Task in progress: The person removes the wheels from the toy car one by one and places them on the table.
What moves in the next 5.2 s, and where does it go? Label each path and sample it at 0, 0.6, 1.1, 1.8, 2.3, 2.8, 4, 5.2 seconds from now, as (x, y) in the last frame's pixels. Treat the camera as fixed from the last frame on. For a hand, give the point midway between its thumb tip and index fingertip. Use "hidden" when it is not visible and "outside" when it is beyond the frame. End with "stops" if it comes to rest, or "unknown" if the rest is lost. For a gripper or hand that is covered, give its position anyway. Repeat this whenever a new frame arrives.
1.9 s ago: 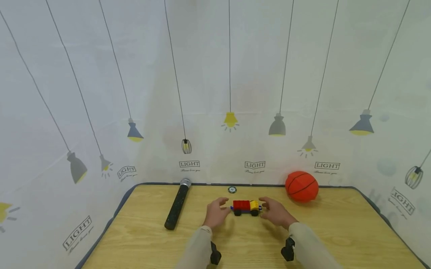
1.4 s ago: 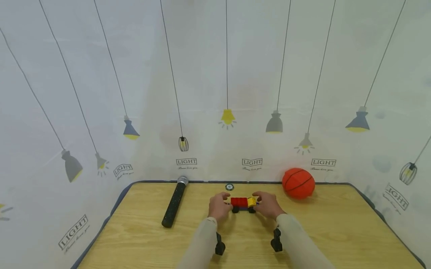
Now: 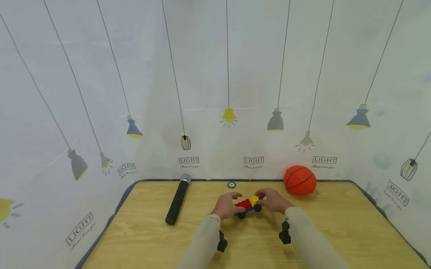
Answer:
red, yellow and blue toy car: (248, 205) (249, 210) (246, 208) (242, 202) (244, 203) (245, 207) (238, 205) (237, 207)
black toy wheel: (257, 208) (258, 209) (253, 203) (248, 195) (250, 197) (250, 199) (253, 197) (262, 204)
left hand: (243, 199) (252, 205) (250, 197) (246, 191) (247, 193) (249, 195) (242, 192) (240, 194)
right hand: (254, 197) (253, 200) (249, 190) (247, 192) (247, 198) (247, 201) (253, 194) (262, 199)

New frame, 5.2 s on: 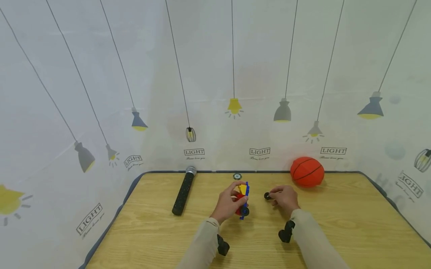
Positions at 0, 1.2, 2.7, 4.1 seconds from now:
right hand: (268, 191) (269, 190) (251, 193) (246, 209)

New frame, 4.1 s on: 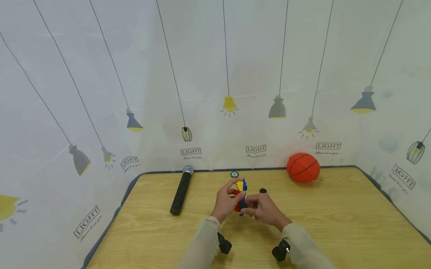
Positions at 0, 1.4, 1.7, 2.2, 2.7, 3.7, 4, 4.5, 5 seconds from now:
red, yellow and blue toy car: (241, 197) (231, 196) (230, 197) (232, 197) (234, 196) (236, 197) (235, 197) (238, 198) (241, 200)
black toy wheel: (244, 205) (259, 199) (267, 196) (271, 191) stops
black toy wheel: hidden (236, 206) (235, 207) (237, 208) (240, 207) (241, 207) (241, 207) (244, 209) (246, 211)
black toy wheel: hidden (234, 187) (233, 188) (236, 188) (238, 187) (239, 187) (240, 187) (242, 189) (245, 190)
left hand: (243, 183) (232, 181) (230, 182) (233, 182) (234, 182) (236, 181) (236, 182) (238, 183) (241, 185)
right hand: (243, 207) (258, 198) (266, 193) (271, 187) (271, 188) (273, 186) (275, 184) (267, 185) (253, 190)

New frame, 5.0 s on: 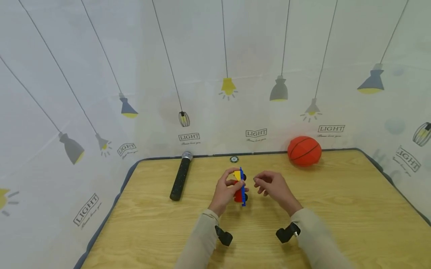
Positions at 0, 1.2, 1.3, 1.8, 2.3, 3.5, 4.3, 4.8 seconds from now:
red, yellow and blue toy car: (240, 187) (245, 184) (246, 184) (246, 186) (246, 186) (243, 190) (245, 193) (245, 194)
black toy wheel: (246, 197) (242, 195) (242, 195) (244, 199) (254, 197) (247, 177) (250, 179) (250, 182)
black toy wheel: (244, 177) (238, 175) (238, 175) (235, 177) (235, 183) (245, 200) (249, 203) (247, 205)
right hand: (253, 177) (247, 180) (248, 180) (250, 182) (254, 178) (249, 177) (246, 177) (245, 180)

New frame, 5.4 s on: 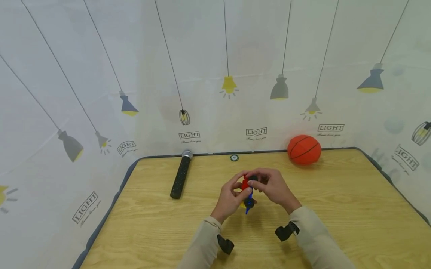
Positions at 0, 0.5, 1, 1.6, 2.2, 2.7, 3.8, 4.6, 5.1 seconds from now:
red, yellow and blue toy car: (247, 193) (244, 194) (240, 193) (241, 194) (243, 196) (244, 195) (239, 189) (243, 190) (245, 193)
black toy wheel: (253, 179) (253, 183) (262, 182) (278, 179) (279, 176) (278, 175) hidden (278, 173) (278, 173)
left hand: (249, 177) (246, 180) (241, 177) (242, 178) (244, 179) (245, 179) (239, 174) (244, 175) (245, 178)
right hand: (246, 178) (245, 181) (258, 177) (277, 175) (278, 173) (278, 172) (258, 176) (246, 195) (242, 201)

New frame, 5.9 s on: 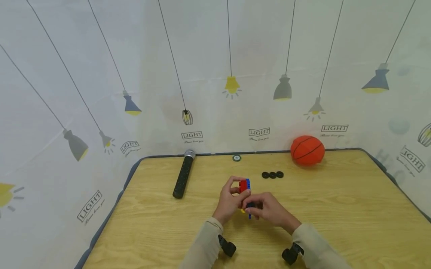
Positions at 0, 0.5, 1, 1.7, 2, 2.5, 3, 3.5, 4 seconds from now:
black toy wheel: (251, 206) (260, 198) (269, 191) (283, 179) (286, 178) (286, 178) (295, 176) (292, 180) (291, 175)
right hand: (243, 205) (251, 195) (267, 188) (281, 182) (287, 182) (283, 177) (290, 176) (291, 178) (287, 174)

